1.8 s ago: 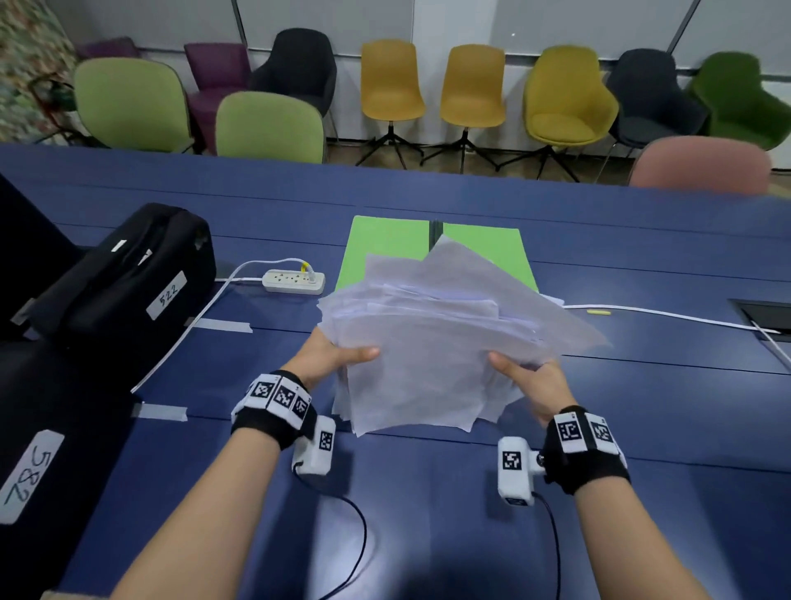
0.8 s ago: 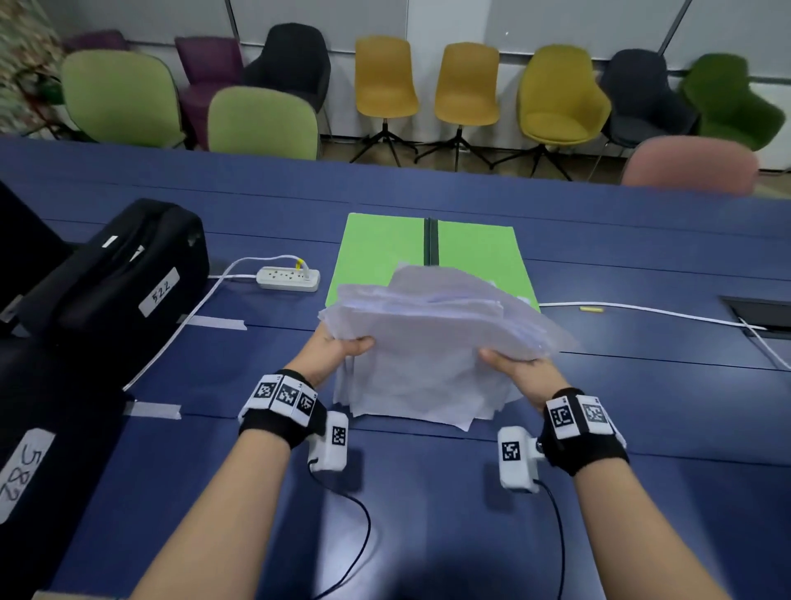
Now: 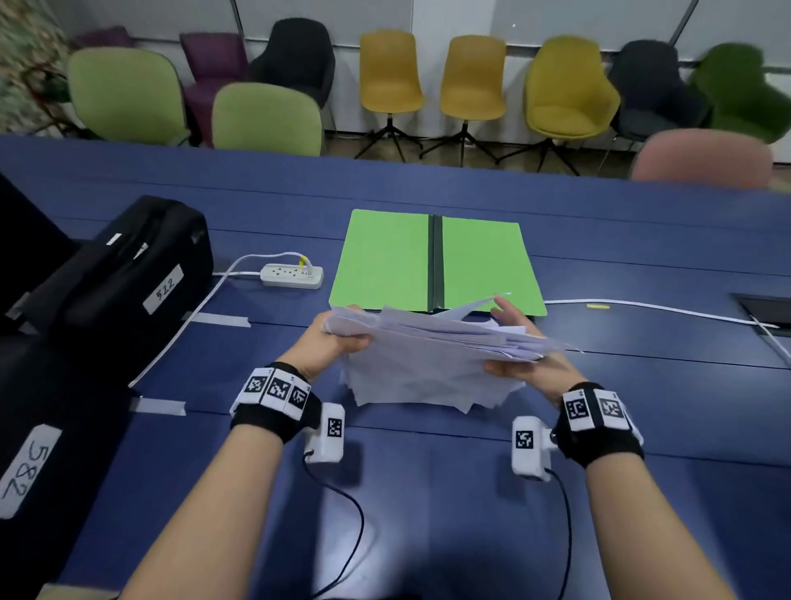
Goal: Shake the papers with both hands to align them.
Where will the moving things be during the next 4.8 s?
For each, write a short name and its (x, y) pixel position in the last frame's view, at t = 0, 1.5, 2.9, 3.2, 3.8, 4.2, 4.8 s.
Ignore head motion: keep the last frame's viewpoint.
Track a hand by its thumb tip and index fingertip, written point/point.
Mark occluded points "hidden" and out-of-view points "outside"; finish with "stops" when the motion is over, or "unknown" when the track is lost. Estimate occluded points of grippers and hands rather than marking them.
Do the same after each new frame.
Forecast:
stack of white papers: (433, 355) (428, 358) (418, 405) (427, 309) (454, 310) (460, 352) (460, 355)
left hand: (373, 341)/(374, 332) (408, 311)/(374, 295) (341, 406)/(333, 398) (343, 343)/(338, 333) (369, 320)/(363, 315) (392, 347)/(381, 339) (392, 363)/(381, 344)
right hand: (483, 370)/(490, 299) (472, 291)/(484, 307) (494, 377)/(494, 372) (508, 340)/(514, 329) (529, 340)/(538, 334) (531, 349)/(541, 338) (546, 334)/(543, 304)

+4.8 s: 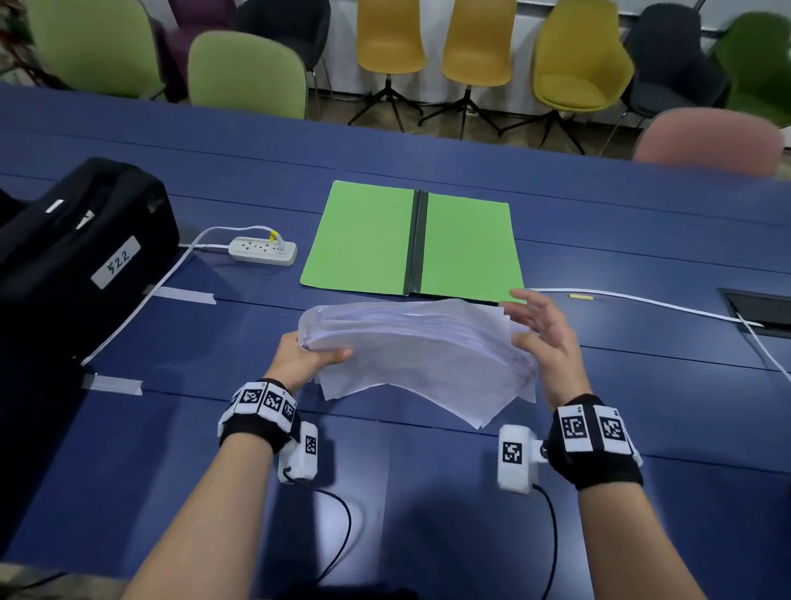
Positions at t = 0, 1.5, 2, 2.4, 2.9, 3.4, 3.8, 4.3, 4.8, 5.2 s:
stack of white papers: (420, 350) (411, 354) (409, 349) (408, 352) (412, 353) (418, 311) (422, 354) (420, 358) (416, 354) (417, 349)
left hand: (351, 354)/(341, 333) (338, 342)/(339, 335) (338, 343)/(339, 331) (338, 346)/(337, 335) (347, 342)/(341, 330) (342, 323)/(341, 313) (355, 297)/(331, 288) (358, 296)/(326, 291) (343, 303)/(330, 291) (361, 309)/(343, 284)
right hand: (510, 334)/(509, 301) (492, 397)/(496, 337) (491, 348)/(502, 340) (490, 344)/(497, 344) (492, 405)/(508, 334) (483, 349)/(493, 343) (485, 363)/(495, 345) (498, 350)/(505, 347) (503, 346)/(510, 359) (503, 344)/(501, 343)

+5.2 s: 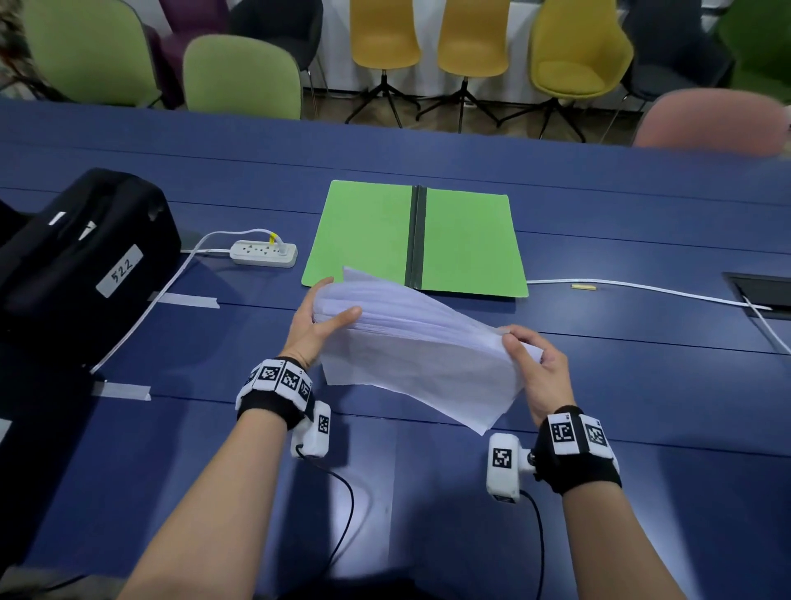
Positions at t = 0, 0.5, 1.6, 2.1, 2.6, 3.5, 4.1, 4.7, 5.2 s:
stack of white papers: (418, 346) (416, 349) (416, 359) (415, 354) (413, 355) (422, 341) (422, 352) (411, 332) (425, 277)
left hand: (360, 309)/(343, 283) (361, 302)/(354, 302) (355, 280)/(345, 287) (345, 344)/(337, 311) (351, 355)/(340, 329) (356, 286)/(346, 316) (429, 322)/(399, 305) (361, 282)/(350, 305) (370, 301)/(365, 273)
right hand: (504, 338)/(501, 337) (505, 343)/(511, 359) (485, 384)/(485, 369) (500, 344)/(496, 338) (485, 354)/(484, 350) (478, 350)/(484, 345) (473, 323)/(482, 339) (480, 345)/(484, 326) (477, 295)/(476, 296)

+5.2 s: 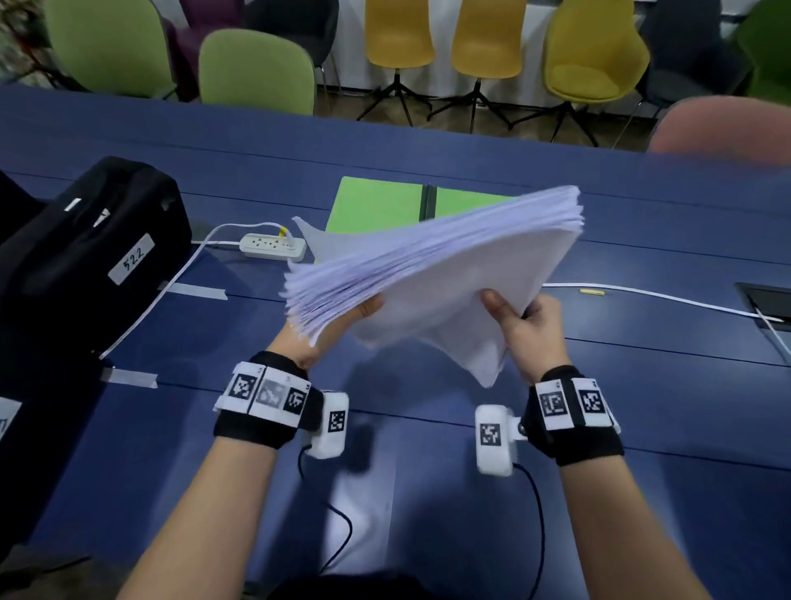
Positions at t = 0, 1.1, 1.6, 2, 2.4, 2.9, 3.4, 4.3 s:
stack of white papers: (435, 275) (431, 334) (433, 335) (434, 332) (436, 330) (429, 334) (433, 309) (436, 331)
left hand: (380, 296)/(376, 269) (387, 269)/(381, 282) (389, 271)/(382, 282) (390, 273)/(387, 281) (389, 266)/(383, 285) (391, 257)/(372, 278) (381, 246)/(381, 263) (390, 254)/(375, 283)
right hand: (486, 295)/(485, 295) (527, 313)/(521, 315) (530, 305)/(528, 308) (526, 315)/(534, 320) (494, 337)/(537, 267) (464, 304)/(489, 271) (480, 302)/(512, 305) (504, 296)/(514, 295)

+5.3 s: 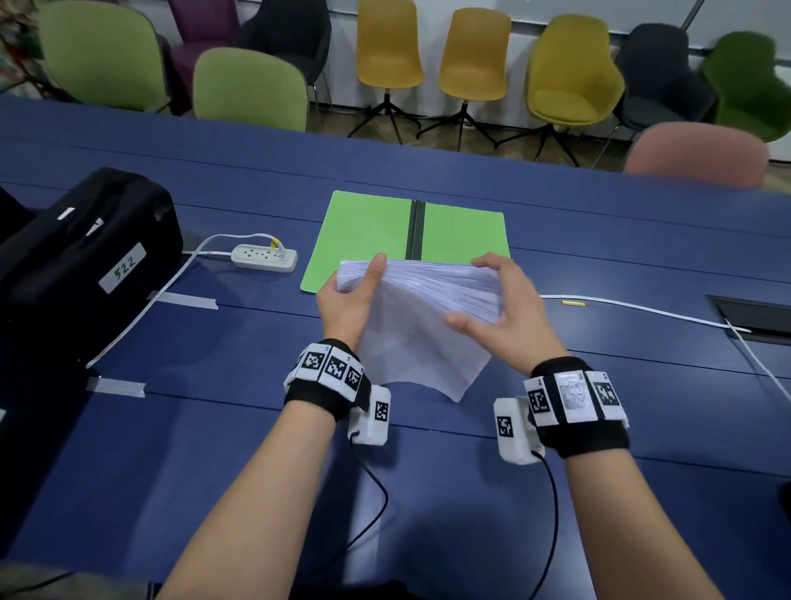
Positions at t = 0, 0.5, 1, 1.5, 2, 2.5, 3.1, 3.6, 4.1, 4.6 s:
stack of white papers: (423, 324) (417, 330) (417, 346) (415, 375) (422, 310) (420, 359) (416, 353) (410, 354) (415, 358) (433, 346)
left hand: (386, 257)/(367, 283) (390, 260)/(389, 274) (436, 293)/(417, 263) (373, 310)/(366, 332) (351, 316)/(347, 306) (347, 308)/(343, 322) (370, 321)/(339, 313) (339, 341)/(336, 320) (341, 325)/(355, 312) (356, 309)/(358, 291)
right hand: (449, 313)/(470, 269) (450, 311)/(454, 310) (432, 294)/(435, 285) (500, 360)/(506, 371) (491, 335)/(494, 325) (497, 337)/(496, 352) (478, 348)/(492, 340) (471, 360)/(474, 353) (473, 377)/(479, 359) (483, 349)/(482, 364)

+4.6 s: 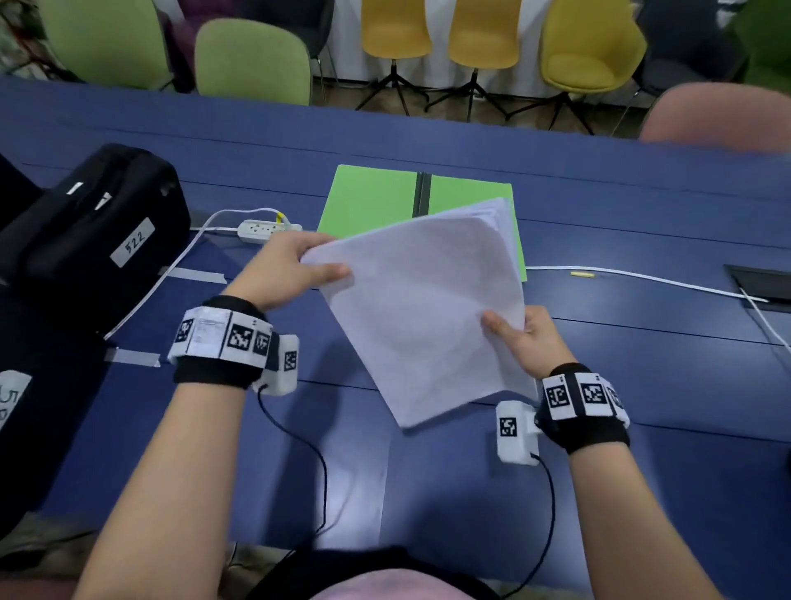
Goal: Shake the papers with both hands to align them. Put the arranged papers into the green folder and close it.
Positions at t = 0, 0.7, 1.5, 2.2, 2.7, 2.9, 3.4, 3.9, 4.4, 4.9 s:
stack of white papers: (433, 309) (421, 328) (428, 306) (407, 335) (370, 362) (371, 366) (352, 334) (404, 366) (434, 367) (464, 368)
green folder with black spine: (421, 207) (421, 207) (421, 207) (421, 207) (416, 208) (414, 207) (420, 307) (389, 360) (389, 360) (398, 361)
left hand: (355, 273)/(358, 255) (387, 291)/(386, 298) (408, 262)/(398, 274) (366, 333)/(368, 336) (337, 360)/(320, 363) (334, 360)/(319, 364) (315, 348)/(316, 347) (359, 367)/(344, 365) (353, 361)/(351, 367) (313, 380)/(261, 359)
right hand: (483, 313)/(483, 327) (488, 274)/(467, 306) (465, 281)/(473, 279) (456, 295)/(454, 296) (508, 266)/(521, 282) (509, 274)/(525, 273) (515, 390)/(522, 377) (465, 370)/(475, 374) (467, 368)/(474, 368) (500, 368)/(505, 370)

